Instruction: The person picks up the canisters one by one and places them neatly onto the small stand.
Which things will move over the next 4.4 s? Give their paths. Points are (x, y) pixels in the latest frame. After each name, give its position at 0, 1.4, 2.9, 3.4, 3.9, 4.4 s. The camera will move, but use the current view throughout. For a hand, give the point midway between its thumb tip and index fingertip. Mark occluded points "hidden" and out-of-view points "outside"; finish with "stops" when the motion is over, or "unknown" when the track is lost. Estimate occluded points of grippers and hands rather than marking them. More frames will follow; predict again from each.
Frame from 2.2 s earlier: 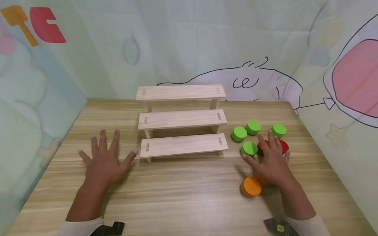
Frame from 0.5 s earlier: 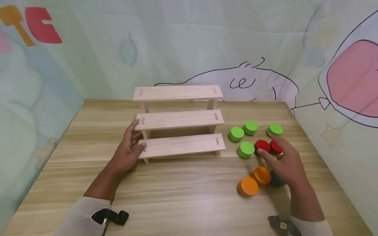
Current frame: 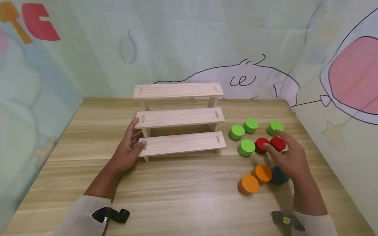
blue round canister: (279, 176) (279, 176) (283, 160) (281, 144) (274, 129) (257, 104)
right hand: (262, 137) (268, 173) (273, 158) (273, 144) (267, 130) (249, 104)

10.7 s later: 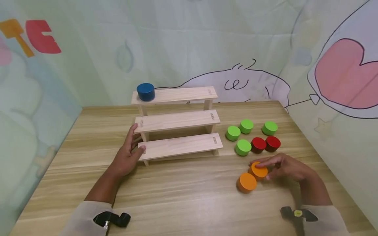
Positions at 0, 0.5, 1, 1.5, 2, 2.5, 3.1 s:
orange round canister: (259, 171) (257, 169) (258, 167) (261, 158) (266, 142) (263, 119) (228, 86)
right hand: (252, 172) (252, 170) (252, 166) (254, 157) (261, 143) (260, 119) (223, 85)

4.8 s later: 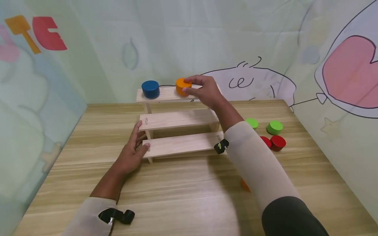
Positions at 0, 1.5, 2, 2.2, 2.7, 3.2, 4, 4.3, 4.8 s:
right hand: (177, 87) (200, 101) (218, 127) (222, 140) (238, 160) (246, 166) (247, 176) (247, 178) (246, 180)

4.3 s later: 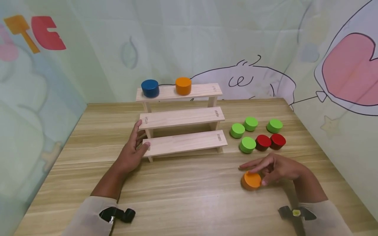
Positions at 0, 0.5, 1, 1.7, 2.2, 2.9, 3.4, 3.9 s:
orange round canister: (251, 181) (251, 181) (248, 181) (247, 182) (246, 181) (249, 151) (253, 128) (247, 99)
right hand: (247, 176) (246, 179) (245, 177) (243, 183) (241, 179) (243, 150) (247, 128) (242, 98)

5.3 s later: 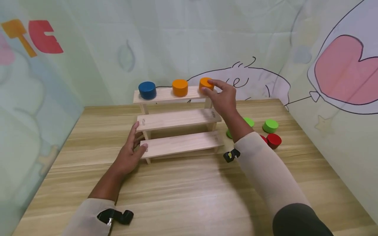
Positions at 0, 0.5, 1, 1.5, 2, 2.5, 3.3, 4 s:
right hand: (198, 85) (198, 85) (202, 86) (212, 97) (227, 119) (250, 126) (266, 130) (267, 134)

